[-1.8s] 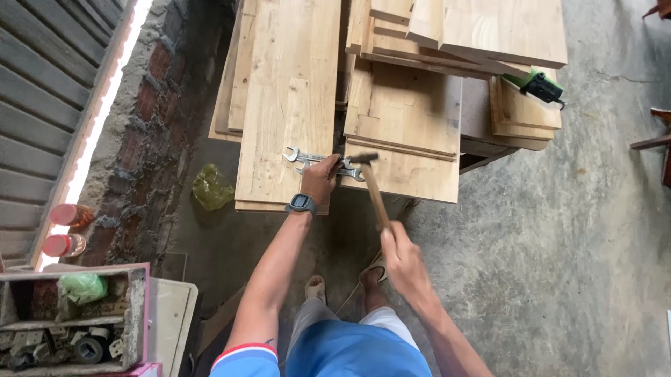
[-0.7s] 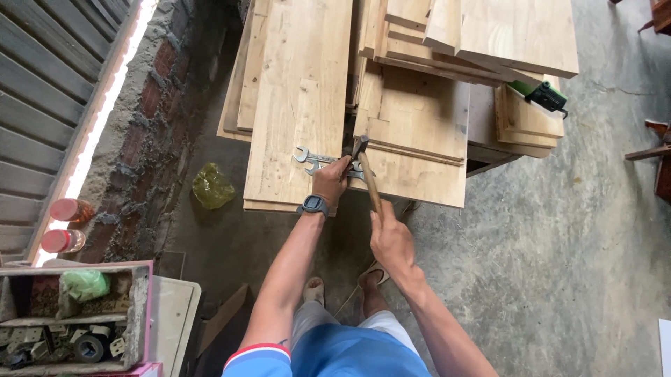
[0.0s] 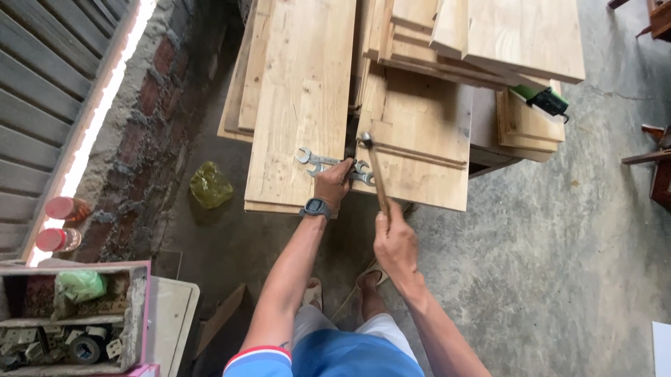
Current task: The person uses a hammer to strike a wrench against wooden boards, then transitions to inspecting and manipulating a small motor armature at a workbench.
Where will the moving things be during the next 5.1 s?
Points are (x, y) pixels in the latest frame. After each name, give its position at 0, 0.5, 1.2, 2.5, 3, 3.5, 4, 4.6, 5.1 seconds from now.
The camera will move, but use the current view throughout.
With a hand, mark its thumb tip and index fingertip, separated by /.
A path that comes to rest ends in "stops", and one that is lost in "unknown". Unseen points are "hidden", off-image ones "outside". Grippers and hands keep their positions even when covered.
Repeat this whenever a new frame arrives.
wooden-handled hammer: (377, 180) (368, 188) (393, 177) (377, 182) (408, 240) (400, 234) (376, 186) (436, 175) (440, 180)
small metal punch: (349, 168) (349, 168) (349, 169) (347, 170) (337, 156) (348, 166) stops
left hand: (354, 168)/(354, 160) (351, 168)/(354, 164) (352, 168)/(354, 161) (346, 170)/(350, 163) (344, 156)/(345, 153) (351, 166)/(351, 160) stops
right hand: (380, 215)/(381, 199) (371, 225)/(375, 190) (384, 231)/(384, 220) (377, 224)/(378, 192) (410, 255)/(395, 251) (401, 258)/(388, 250) (377, 224)/(380, 223) (410, 223)/(407, 217) (417, 222)/(412, 224)

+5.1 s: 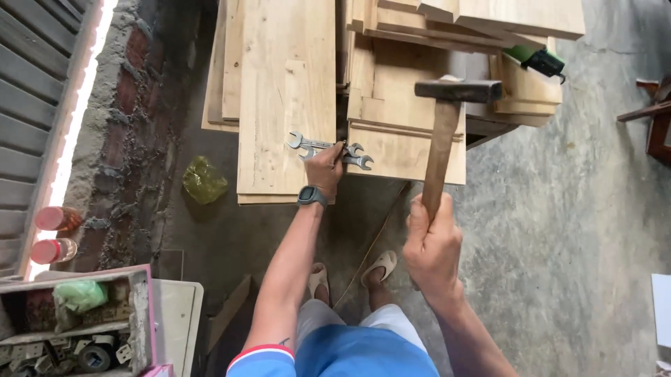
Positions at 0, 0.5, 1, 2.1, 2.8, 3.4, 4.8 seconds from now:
wooden-handled hammer: (439, 157) (404, 179) (369, 171) (435, 137) (440, 200) (420, 175) (425, 131)
small metal punch: (341, 152) (339, 147) (343, 154) (344, 154) (302, 136) (299, 146) hidden
left hand: (342, 151)/(345, 143) (343, 148)/(343, 143) (347, 152)/(347, 146) (344, 153)/(347, 146) (315, 138)/(317, 135) (306, 152)/(303, 147) (336, 165)/(346, 145)
right hand: (418, 203)/(414, 205) (399, 217)/(396, 221) (373, 204)/(379, 210) (414, 195)/(413, 190) (429, 234)/(426, 242) (429, 202)/(434, 204) (368, 229)/(373, 204)

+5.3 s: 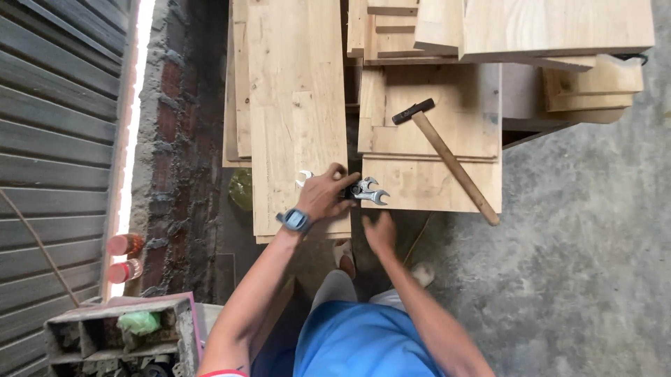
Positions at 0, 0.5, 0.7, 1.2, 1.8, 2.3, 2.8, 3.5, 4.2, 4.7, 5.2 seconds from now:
wooden-handled hammer: (450, 160) (450, 160) (450, 160) (439, 157) (372, 219) (390, 217) (416, 212) outside (383, 219) (373, 228) (482, 299)
left hand: (353, 206)/(360, 175) (338, 197)/(333, 179) (339, 197)/(334, 178) (339, 198)/(330, 178) (335, 197)/(330, 177) stops
right hand: (364, 216)/(375, 215) (364, 209)/(364, 180) (366, 208)/(371, 178) (432, 191)/(440, 182) (374, 254)/(382, 246) (379, 270)/(378, 255) (401, 261)/(398, 253) (432, 352)/(433, 337) (378, 258)/(395, 252) (375, 274)/(382, 263) (388, 270)/(401, 262)

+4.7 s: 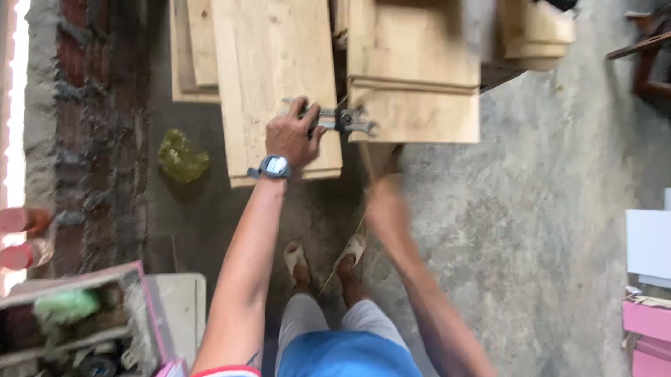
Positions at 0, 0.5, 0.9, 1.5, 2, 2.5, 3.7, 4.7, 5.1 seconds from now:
wooden-handled hammer: (367, 157) (522, 179) (471, 116) (433, 80) (429, 60) (429, 60) (429, 60) (425, 51) (432, 52)
left hand: (324, 128)/(320, 105) (319, 127)/(315, 105) (321, 129)/(318, 106) (346, 136)/(346, 113) (343, 135)/(348, 104) (346, 135)/(347, 108) (337, 130)/(348, 121) (341, 127)/(337, 118) (346, 136)/(343, 100)
right hand: (373, 205)/(378, 194) (417, 173)/(423, 168) (459, 170)/(454, 170) (440, 107)/(447, 93) (367, 194)/(365, 172) (339, 138)/(339, 141) (343, 188)/(346, 173) (453, 98)/(454, 87) (372, 188)/(369, 166)

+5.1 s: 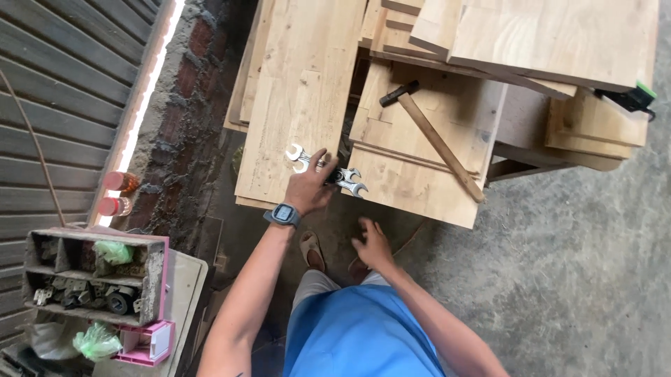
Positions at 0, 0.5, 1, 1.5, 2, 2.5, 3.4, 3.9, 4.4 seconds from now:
small motor armature with bearing: (338, 177) (338, 184) (339, 178) (348, 179) (338, 173) (358, 172) (369, 164) (371, 168) (342, 176)
left hand: (334, 189)/(337, 160) (334, 192)/(343, 167) (336, 184)/(330, 161) (336, 185)/(325, 161) (339, 236)/(343, 226) (349, 199)/(347, 195) (350, 189)/(357, 182) (369, 210)/(370, 201) (344, 235)/(341, 227)
right hand: (354, 241)/(359, 220) (330, 193)/(335, 191) (334, 202)/(337, 195) (346, 214)/(348, 201) (341, 200)/(341, 164) (343, 196)/(343, 164) (342, 178)/(341, 159) (343, 183)/(341, 163) (342, 197)/(346, 164)

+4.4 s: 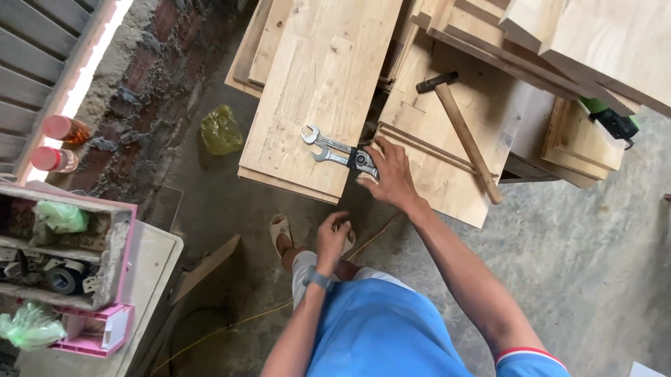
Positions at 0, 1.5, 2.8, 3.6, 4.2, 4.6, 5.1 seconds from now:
small metal punch: hidden hidden hidden hidden (330, 240) (333, 182) (357, 149)
left hand: (349, 223)/(343, 214) (349, 167)/(346, 167) (320, 175)/(332, 173) (349, 177)/(346, 185) (335, 233)/(334, 227) (343, 181)/(343, 173) (354, 159)/(355, 157)
right hand: (357, 182)/(366, 148) (350, 182)/(358, 150) (356, 160)/(360, 151) (358, 160)/(364, 152) (361, 163)/(364, 157) (366, 167)/(374, 154) (377, 161)/(385, 144)

